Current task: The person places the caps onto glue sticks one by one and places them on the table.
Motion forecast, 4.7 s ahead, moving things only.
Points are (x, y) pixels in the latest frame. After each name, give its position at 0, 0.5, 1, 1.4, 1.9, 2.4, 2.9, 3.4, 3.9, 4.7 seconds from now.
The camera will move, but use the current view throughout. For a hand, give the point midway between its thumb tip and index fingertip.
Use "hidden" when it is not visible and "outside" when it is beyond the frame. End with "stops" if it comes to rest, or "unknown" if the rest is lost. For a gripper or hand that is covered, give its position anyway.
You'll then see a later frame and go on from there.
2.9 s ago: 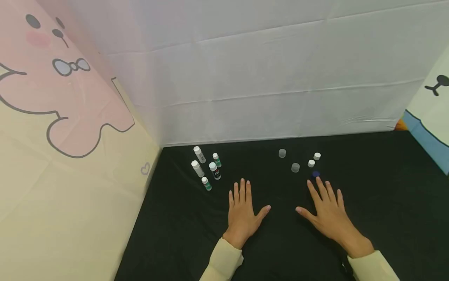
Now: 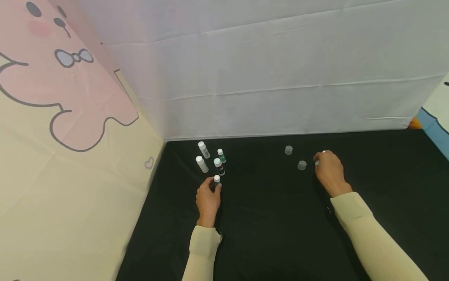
green and white glue stick: (216, 182) (226, 186) (238, 188) (242, 189) (248, 190) (251, 191) (254, 193) (258, 195) (261, 193) (263, 198)
small white cap: (316, 163) (315, 162) (301, 167) (287, 173) (273, 180) (265, 186) (264, 189) (267, 190) (268, 193) (269, 197)
left hand: (217, 181) (228, 184) (239, 187) (244, 188) (250, 189) (253, 190) (256, 191) (261, 193) (261, 193) (263, 198)
right hand: (317, 161) (313, 160) (300, 168) (286, 173) (272, 182) (265, 187) (264, 188) (266, 190) (266, 193) (265, 196)

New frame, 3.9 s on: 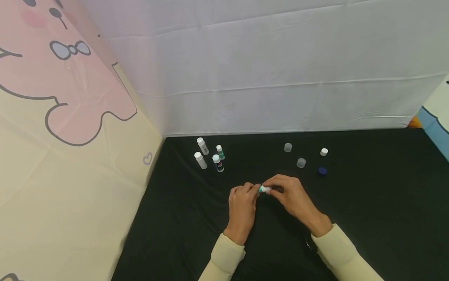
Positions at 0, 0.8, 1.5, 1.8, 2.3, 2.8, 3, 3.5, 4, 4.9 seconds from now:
green and white glue stick: (260, 190) (261, 195) (248, 188) (252, 190) (259, 192) stops
small white cap: (267, 190) (267, 194) (255, 188) (259, 190) (266, 192) stops
dark blue cap: (322, 171) (322, 171) (322, 171) (322, 171) (321, 171) (320, 171) (320, 171) (319, 169) (306, 168) (294, 169)
left hand: (260, 190) (261, 195) (249, 188) (252, 190) (258, 192) (258, 194) (258, 194) (234, 179) (218, 170) (217, 163)
right hand: (265, 190) (263, 193) (274, 183) (290, 177) (310, 171) (315, 170) (317, 171) (315, 169) (303, 167) (291, 168)

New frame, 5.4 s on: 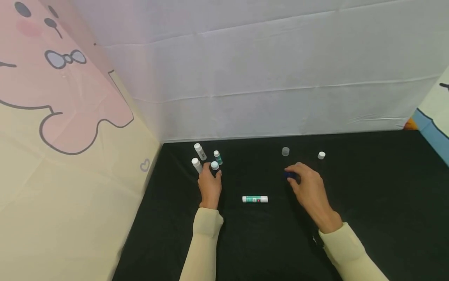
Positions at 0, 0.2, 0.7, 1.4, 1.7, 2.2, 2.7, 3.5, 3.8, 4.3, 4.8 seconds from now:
dark blue glue stick: (214, 170) (214, 170) (219, 172) (231, 177) (237, 181) (247, 184) (253, 187) (257, 190) (259, 191) (262, 193) (263, 198)
dark blue cap: (290, 175) (291, 175) (288, 176) (282, 176) (277, 178) (271, 180) (269, 185) (267, 189) (268, 190) (269, 192) (269, 197)
left hand: (215, 168) (215, 169) (220, 170) (231, 175) (238, 178) (247, 182) (254, 185) (259, 186) (261, 189) (264, 193) (264, 198)
right hand: (287, 174) (287, 175) (285, 176) (280, 177) (275, 178) (270, 182) (268, 187) (267, 189) (268, 190) (269, 193) (268, 197)

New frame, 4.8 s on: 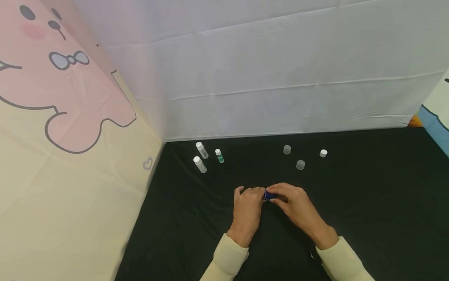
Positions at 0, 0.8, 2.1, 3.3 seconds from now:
dark blue glue stick: (264, 196) (265, 205) (263, 208) (256, 210)
dark blue cap: (270, 195) (271, 205) (270, 208) (270, 209)
left hand: (264, 195) (264, 205) (260, 207) (204, 172)
right hand: (268, 195) (286, 181) (301, 167) (300, 163)

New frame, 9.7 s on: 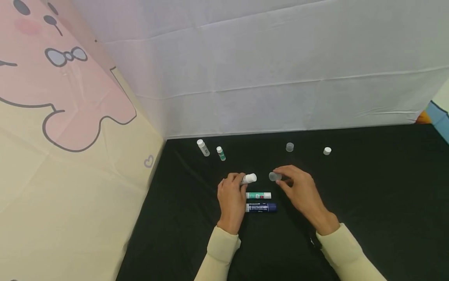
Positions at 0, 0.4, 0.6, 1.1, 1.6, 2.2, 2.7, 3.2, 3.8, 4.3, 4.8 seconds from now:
white glue stick: (247, 180) (250, 180) (251, 181) (255, 182) (256, 183) (258, 185) (263, 188) (265, 191) (260, 186) (243, 184) (231, 185)
clear plastic cap: (274, 176) (270, 179) (269, 179) (267, 181) (268, 181) (269, 185) (272, 188) (273, 190) (270, 186) (252, 183) (238, 182)
left hand: (245, 180) (248, 181) (249, 182) (252, 183) (254, 183) (259, 186) (263, 190) (263, 192) (259, 185) (242, 184) (230, 186)
right hand: (276, 177) (271, 179) (270, 180) (268, 182) (268, 183) (268, 188) (271, 189) (270, 191) (269, 186) (277, 185) (283, 185)

